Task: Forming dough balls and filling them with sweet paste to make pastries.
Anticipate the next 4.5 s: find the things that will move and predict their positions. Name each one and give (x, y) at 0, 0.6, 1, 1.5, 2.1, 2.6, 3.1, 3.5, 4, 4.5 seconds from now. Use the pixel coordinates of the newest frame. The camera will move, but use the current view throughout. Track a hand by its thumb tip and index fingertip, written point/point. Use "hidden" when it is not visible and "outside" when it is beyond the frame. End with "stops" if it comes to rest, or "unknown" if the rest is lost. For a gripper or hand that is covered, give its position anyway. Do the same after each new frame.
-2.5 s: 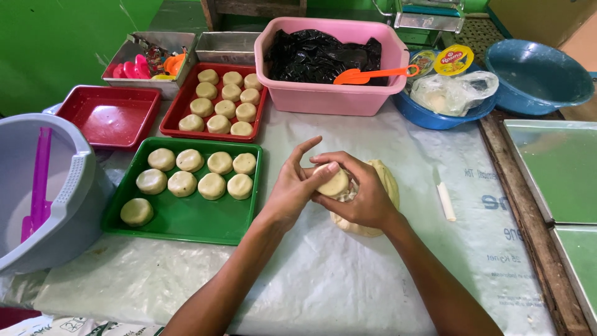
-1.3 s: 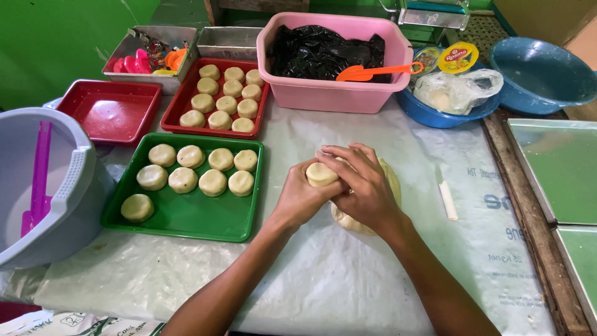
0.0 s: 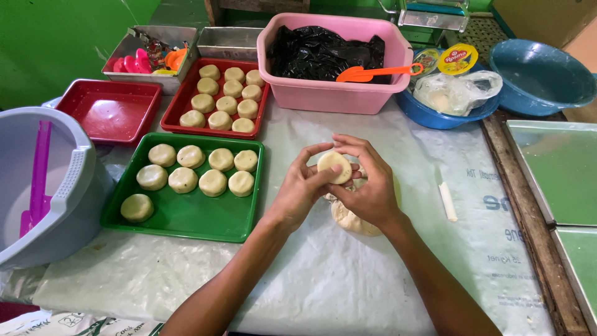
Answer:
round flattened dough pastry: (334, 168) (333, 170) (343, 179) (345, 176) (348, 178) (349, 178) (347, 176) (349, 171) (328, 173) (332, 173)
left hand: (336, 167)/(329, 144) (341, 170)/(325, 139) (351, 187)/(333, 141) (351, 190)/(331, 138) (351, 186)/(327, 143) (349, 192)/(329, 150) (353, 192)/(328, 142) (351, 182)/(331, 141) (347, 177)/(327, 144) (350, 177)/(328, 145)
right hand: (316, 180)/(331, 149) (322, 184)/(326, 154) (325, 181)/(329, 162) (330, 183)/(327, 162) (320, 186)/(329, 171) (328, 176)/(330, 170) (325, 181)/(327, 163) (329, 180)/(334, 159) (323, 187)/(322, 157) (328, 187)/(322, 154)

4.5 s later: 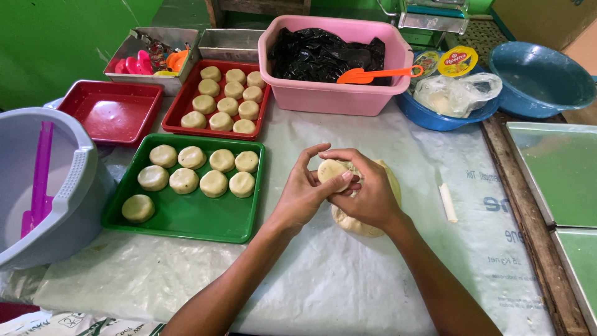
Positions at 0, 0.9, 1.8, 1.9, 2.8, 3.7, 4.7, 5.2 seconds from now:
round flattened dough pastry: (332, 173) (336, 170) (338, 165) (339, 165) (330, 163) (381, 123) (178, 212) (175, 215)
left hand: (349, 177)/(327, 145) (347, 181)/(325, 139) (325, 153)/(340, 150) (328, 155)/(343, 149) (314, 147)/(350, 156) (325, 170)/(334, 178) (338, 201)/(332, 187) (332, 202)/(332, 188)
right hand: (328, 187)/(321, 154) (332, 188)/(326, 153) (322, 186)/(335, 139) (324, 184)/(337, 140) (324, 183)/(334, 147) (369, 122)/(368, 104) (169, 220)/(151, 208) (170, 203)/(153, 182)

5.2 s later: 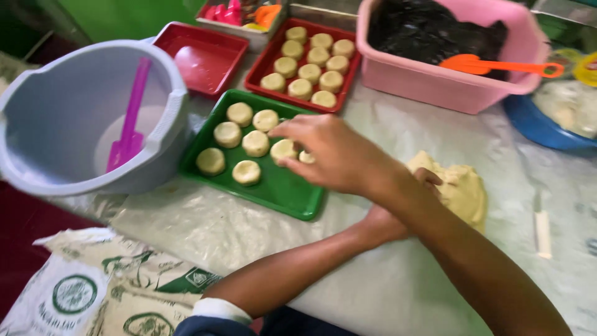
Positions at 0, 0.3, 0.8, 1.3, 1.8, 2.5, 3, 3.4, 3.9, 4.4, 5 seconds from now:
small piece of dough: hidden hidden hidden hidden hidden hidden (504, 171) (514, 180) (478, 170) (438, 170) (419, 160)
left hand: (428, 205)/(430, 190) (412, 179)/(423, 167) (446, 190)/(435, 168) (461, 189)/(452, 186) (462, 191)/(453, 172) (478, 196)/(467, 185) (477, 198)/(469, 188) (470, 196)/(463, 187) (454, 162)/(454, 148) (438, 142)/(465, 135) (457, 152)/(445, 175)
right hand: (287, 160)/(275, 135) (433, 144)/(430, 126) (445, 163)/(443, 156) (462, 161)/(464, 173) (486, 153)/(470, 180) (506, 142)/(478, 176) (547, 137)/(506, 164) (546, 148)/(504, 183) (509, 169)/(485, 150) (449, 182)/(442, 161) (491, 165)/(510, 138)

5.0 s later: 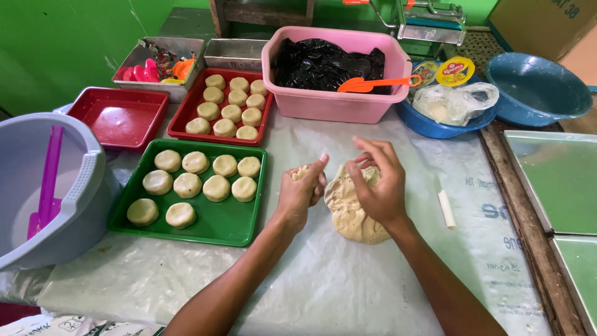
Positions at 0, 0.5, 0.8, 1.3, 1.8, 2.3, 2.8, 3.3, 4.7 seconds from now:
small piece of dough: (300, 174) (324, 188) (322, 188) (322, 190) (321, 187) (323, 186) hidden hidden (368, 191)
left hand: (325, 159)/(324, 180) (332, 190)/(331, 206) (328, 192)/(324, 201) (329, 196)/(328, 201) (326, 187)/(322, 201) (331, 185)/(323, 201) (326, 179)/(329, 205) (328, 180)/(331, 204) (315, 162)/(365, 194)
right hand: (347, 164)/(353, 139) (324, 191)/(321, 181) (321, 190)/(320, 184) (321, 196)/(323, 190) (322, 183)/(322, 181) (329, 175)/(327, 173) (352, 174)/(354, 172) (351, 179)/(355, 185) (351, 169)/(349, 186)

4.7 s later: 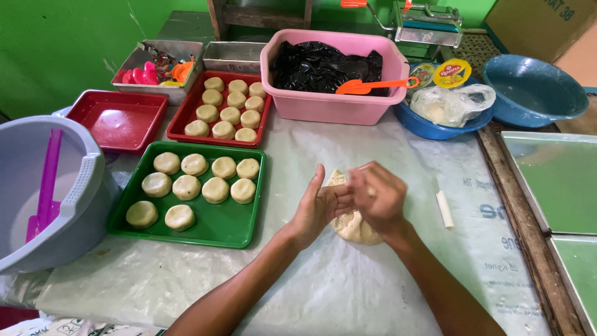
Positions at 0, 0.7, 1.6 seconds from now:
small piece of dough: (369, 191) (338, 189) (306, 177)
left hand: (317, 162)/(366, 194) (310, 165)/(331, 165) (324, 158)/(325, 178)
right hand: (353, 170)/(351, 186) (347, 184)/(330, 182) (331, 190)/(333, 158)

